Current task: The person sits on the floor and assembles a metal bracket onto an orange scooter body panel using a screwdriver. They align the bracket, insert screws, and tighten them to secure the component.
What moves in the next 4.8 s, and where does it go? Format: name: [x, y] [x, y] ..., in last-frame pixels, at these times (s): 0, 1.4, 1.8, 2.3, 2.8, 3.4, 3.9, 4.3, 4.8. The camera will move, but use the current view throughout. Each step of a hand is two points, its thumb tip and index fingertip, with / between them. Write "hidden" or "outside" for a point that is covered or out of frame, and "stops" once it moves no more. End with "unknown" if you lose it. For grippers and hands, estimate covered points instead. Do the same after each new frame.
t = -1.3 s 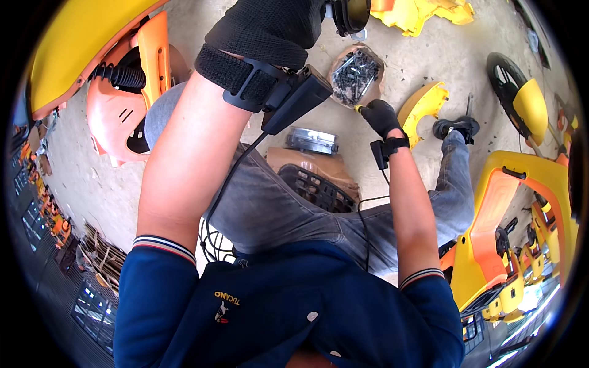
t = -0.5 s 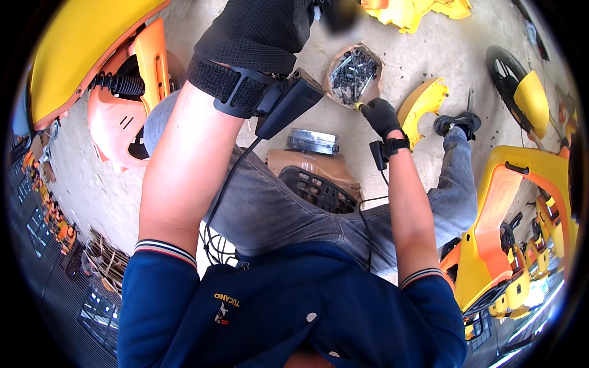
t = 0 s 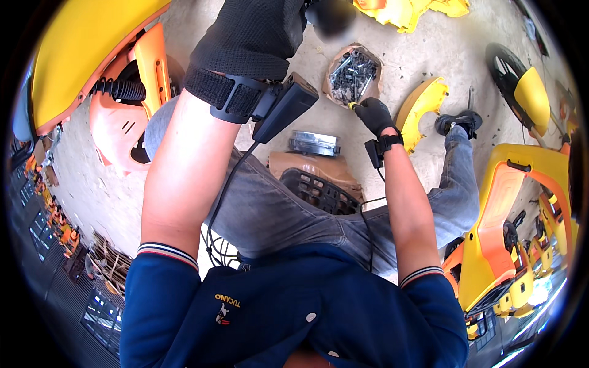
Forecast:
black oval display unit with white back: [332, 16] [332, 9] [328, 10] outside outside outside outside outside outside
yellow-handled screwdriver: [353, 105] [372, 94] [382, 98] [371, 99] [356, 100] [356, 102] [383, 109] hidden hidden
right hand: [353, 105]/[361, 107] [378, 101]/[375, 102] [382, 113]/[383, 109] [373, 109]/[376, 104] [355, 106]/[361, 103] [359, 107]/[362, 105] [377, 114]/[378, 121] [342, 94]/[343, 93] [334, 96]/[343, 91]

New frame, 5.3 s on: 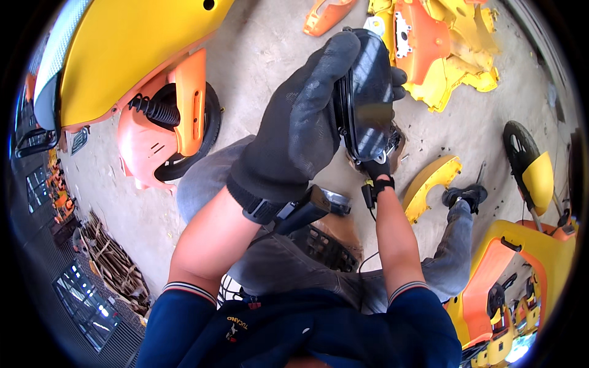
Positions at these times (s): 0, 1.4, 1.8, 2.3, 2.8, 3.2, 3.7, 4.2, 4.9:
black oval display unit with white back: [368, 94] [400, 138] [397, 135] [397, 142] [397, 139] [399, 150] [398, 149] [397, 147] [400, 152]
left hand: [324, 37]/[374, 46] [359, 56]/[434, 100] [362, 57]/[428, 92] [367, 62]/[434, 102] [379, 73]/[428, 100] [392, 61]/[439, 114] [389, 62]/[437, 112] [394, 74]/[433, 115] [388, 84]/[435, 113]
right hand: [362, 151]/[366, 150] [408, 219]/[404, 219] [404, 222]/[405, 217] [405, 222]/[409, 219] [425, 214]/[425, 212] [433, 208]/[433, 200] [426, 212]/[427, 205] [420, 211]/[417, 201] [421, 217]/[418, 213]

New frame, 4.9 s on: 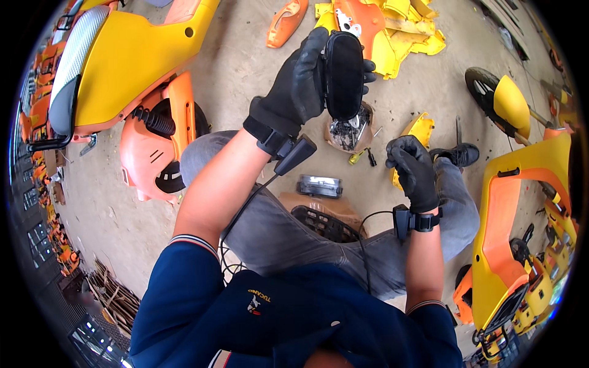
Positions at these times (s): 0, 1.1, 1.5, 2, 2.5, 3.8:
black oval display unit with white back: [343, 75] [297, 44] [303, 54] [327, 78] [349, 107] [346, 89]
left hand: [314, 30]/[360, 45] [289, 24]/[299, 17] [293, 30]/[308, 28] [328, 58]/[336, 59] [352, 96]/[354, 87] [341, 70]/[345, 65]
right hand: [397, 149]/[394, 147] [395, 150]/[393, 148] [390, 151]/[389, 150] [394, 151]/[394, 150] [394, 151]/[394, 150] [412, 159]/[410, 157]

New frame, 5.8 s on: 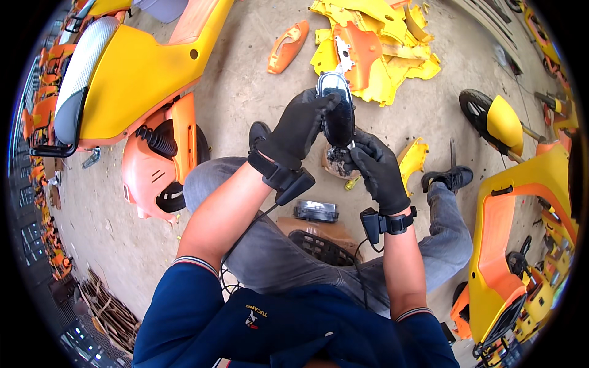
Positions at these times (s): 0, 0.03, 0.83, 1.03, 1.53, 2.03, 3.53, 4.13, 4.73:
black oval display unit with white back: [337, 110] [337, 110] [322, 82] [312, 73] [314, 74] [326, 82] hidden hidden hidden
orange panel with fitted display and reflector: [358, 53] [358, 53] [358, 53] [355, 50] [366, 54] [393, 57] [416, 72] [414, 73] [427, 86]
left hand: [335, 94]/[340, 96] [335, 94]/[341, 96] [317, 72]/[327, 72] [308, 66]/[318, 64] [309, 66]/[319, 65] [331, 74]/[335, 75] [359, 107]/[359, 74] [349, 109]/[352, 77] [344, 98]/[350, 80]
right hand: [354, 150]/[350, 134] [355, 150]/[350, 134] [367, 85]/[371, 72] [365, 84]/[367, 68] [379, 82]/[381, 72] [409, 134]/[410, 116] [407, 163]/[431, 141] [408, 162]/[411, 153] [411, 156]/[410, 155]

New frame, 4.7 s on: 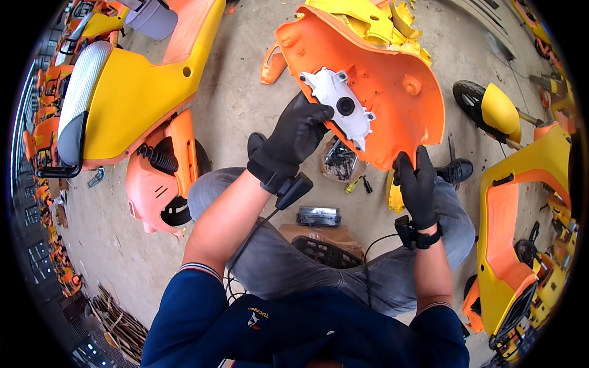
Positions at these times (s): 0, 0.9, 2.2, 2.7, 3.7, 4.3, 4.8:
black oval display unit with white back: hidden [304, 73] [320, 102] [300, 76] [281, 72] [284, 75] [353, 110]
orange panel with fitted display and reflector: [368, 92] [399, 81] [341, 49] stops
left hand: [328, 105]/[334, 86] [272, 59]/[299, 44] [281, 56]/[309, 46] [263, 65]/[296, 55] [278, 74]/[283, 63] [287, 80]/[292, 74] [353, 122]/[355, 105]
right hand: [402, 155]/[402, 155] [398, 118]/[393, 120] [409, 187]/[411, 193] [346, 208]/[347, 214] [358, 201]/[356, 205] [362, 193]/[361, 195] [379, 134]/[369, 125]

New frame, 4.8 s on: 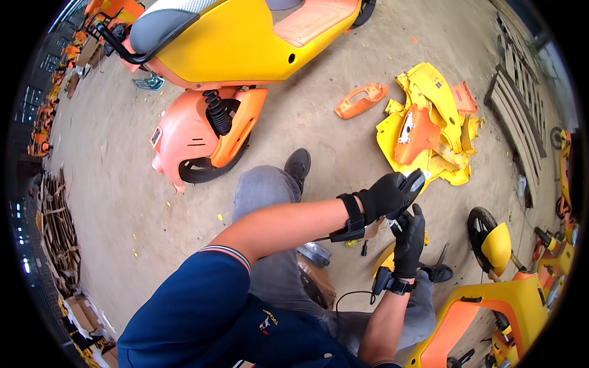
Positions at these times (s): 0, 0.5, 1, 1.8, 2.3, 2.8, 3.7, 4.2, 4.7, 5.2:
black oval display unit with white back: [409, 190] [426, 208] [389, 132] [362, 115] [355, 131] [428, 218] [439, 254] [412, 238] [395, 230] [391, 228]
orange panel with oval opening: [362, 100] [362, 100] [362, 100] [363, 104] [345, 129] [414, 182] [403, 206] [406, 222] [420, 229] [417, 227]
left hand: [406, 200]/[412, 187] [422, 219]/[414, 213] [413, 160]/[408, 147] [376, 150]/[378, 138] [373, 147]/[376, 140] [380, 147]/[375, 143] [404, 204]/[403, 178] [404, 224]/[405, 197] [404, 236]/[410, 206] [404, 235]/[407, 211]
right hand: [416, 219]/[410, 207] [397, 229]/[399, 217] [373, 148]/[381, 145] [362, 123]/[365, 115] [355, 140]/[359, 137] [417, 223]/[429, 211] [438, 256]/[441, 243] [418, 241]/[417, 229] [400, 232]/[400, 219] [395, 234]/[403, 222]

